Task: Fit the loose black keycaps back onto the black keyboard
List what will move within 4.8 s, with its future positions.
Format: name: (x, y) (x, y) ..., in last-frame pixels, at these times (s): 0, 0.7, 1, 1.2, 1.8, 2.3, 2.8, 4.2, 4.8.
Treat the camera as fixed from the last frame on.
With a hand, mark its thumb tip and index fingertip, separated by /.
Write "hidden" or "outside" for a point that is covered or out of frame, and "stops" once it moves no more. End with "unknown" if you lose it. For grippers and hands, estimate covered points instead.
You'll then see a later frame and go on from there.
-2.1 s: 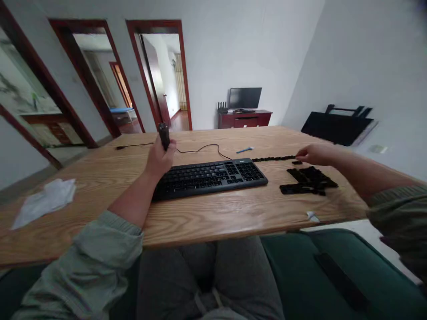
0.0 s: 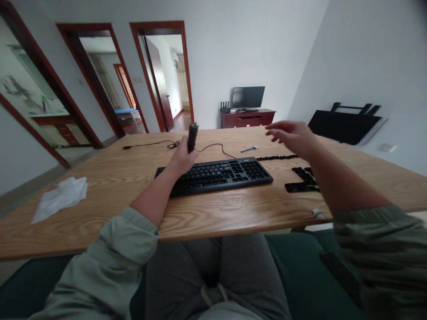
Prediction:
black handheld prying tool: (192, 138) (224, 158) (230, 155) (231, 155) (233, 155) (232, 155) (231, 156) (233, 153) (237, 159)
left hand: (199, 155)/(199, 148) (221, 168)/(225, 163) (221, 169)/(222, 160) (221, 172)/(222, 164) (219, 173)/(217, 171) (216, 173)/(217, 173) (215, 175)/(217, 175) (218, 173)/(219, 174) (219, 176)/(221, 176)
right hand: (269, 134)/(264, 134) (222, 163)/(223, 164) (226, 157)/(231, 161) (225, 157)/(232, 162) (227, 156)/(235, 162) (227, 154)/(235, 162) (227, 156)/(234, 163) (229, 152)/(236, 160) (231, 164)/(233, 163)

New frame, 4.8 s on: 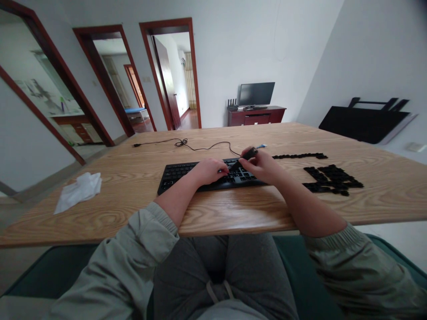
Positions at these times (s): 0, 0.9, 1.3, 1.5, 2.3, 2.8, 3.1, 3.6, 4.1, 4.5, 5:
black handheld prying tool: (246, 156) (236, 149) (231, 152) (229, 150) (222, 143) (202, 132) (202, 132) (204, 134) (204, 133) (206, 135) (227, 152)
black keycap: hidden hidden hidden hidden hidden (234, 172) (243, 164) (318, 155) (313, 155) hidden hidden
left hand: (226, 174)/(228, 175) (235, 167)/(231, 164) (227, 162)/(224, 162) (228, 159)/(226, 159) (222, 151)/(219, 151) (208, 140)/(206, 145) (208, 141)/(205, 145) (209, 143)/(206, 147) (209, 144)/(206, 148) (211, 144)/(207, 148) (221, 163)/(226, 153)
right hand: (240, 162)/(241, 161) (238, 158)/(236, 154) (234, 177)/(225, 172) (232, 176)/(223, 171) (232, 171)/(223, 164) (227, 174)/(226, 172) (240, 165)/(238, 164) (318, 159)/(319, 160) (317, 156)/(315, 157) (305, 148)/(306, 148) (223, 147)/(223, 143)

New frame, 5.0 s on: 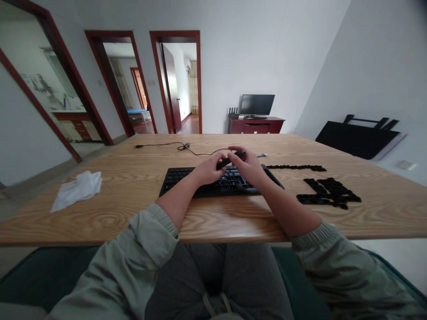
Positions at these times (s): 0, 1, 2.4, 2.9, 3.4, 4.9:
left hand: (224, 169)/(229, 159) (224, 177)/(223, 173) (222, 179)/(223, 180) (221, 176)/(223, 176) (221, 178)/(225, 168) (231, 165)/(230, 162)
right hand: (228, 153)/(227, 149) (233, 151)/(240, 163) (228, 157)/(239, 166) (230, 151)/(238, 160) (233, 158)/(236, 163) (236, 165)/(235, 164)

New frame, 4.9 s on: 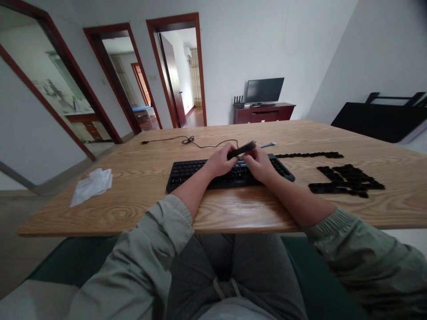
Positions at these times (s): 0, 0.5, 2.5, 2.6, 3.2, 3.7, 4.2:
black handheld prying tool: (241, 150) (231, 145) (203, 134) stops
left hand: (237, 156)/(235, 154) (233, 152)/(228, 149) (212, 137)/(210, 141) stops
right hand: (241, 156)/(241, 156) (232, 174)/(227, 173) (313, 157)/(315, 155) (316, 161)/(315, 158) (320, 155)/(324, 156) (324, 157)/(322, 156) (324, 153)/(324, 151)

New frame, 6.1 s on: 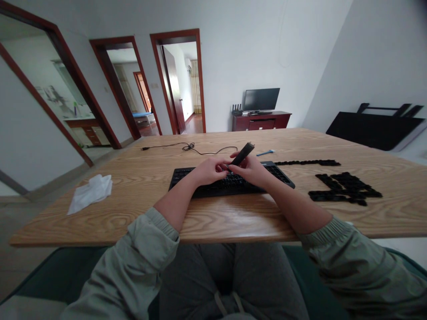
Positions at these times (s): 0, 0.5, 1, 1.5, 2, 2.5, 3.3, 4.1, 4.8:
black handheld prying tool: (242, 156) (243, 162) (243, 162) (243, 162) (250, 167) (242, 159) (226, 155) stops
left hand: (227, 173)/(235, 167) (224, 169)/(229, 166) (223, 168)/(227, 167) (220, 179)/(223, 179) (224, 180)/(223, 178) (235, 177)/(236, 167) (227, 165)/(223, 164) (226, 164)/(222, 163) (226, 164)/(224, 160)
right hand: (228, 166)/(228, 161) (227, 170)/(236, 171) (227, 168)/(240, 173) (228, 167)/(237, 173) (235, 176)/(239, 175) (233, 172)/(234, 168) (230, 183)/(223, 177) stops

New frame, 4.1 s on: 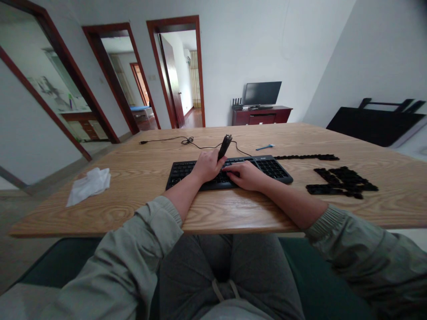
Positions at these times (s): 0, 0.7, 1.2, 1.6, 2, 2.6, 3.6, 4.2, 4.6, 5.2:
black handheld prying tool: (224, 148) (223, 149) (211, 138) (204, 136) (194, 131) (193, 130) (219, 144) (226, 146) (227, 148) (229, 151)
black keycap: hidden hidden hidden hidden (233, 170) (321, 156) hidden hidden hidden hidden
left hand: (225, 158)/(221, 157) (225, 157)/(223, 153) (220, 150)/(218, 152) (210, 142)/(209, 145) (202, 138)/(201, 143) (203, 138)/(202, 141) (223, 157)/(223, 153) (218, 170)/(222, 160) (218, 170)/(221, 163) (213, 166)/(218, 161)
right hand: (229, 175)/(221, 172) (230, 175)/(221, 171) (229, 174)/(220, 168) (231, 173)/(222, 154) (229, 173)/(226, 171) (323, 158)/(321, 158) (241, 138)/(239, 140) (225, 142)/(228, 147) (226, 146)/(227, 149) (230, 150)/(230, 152)

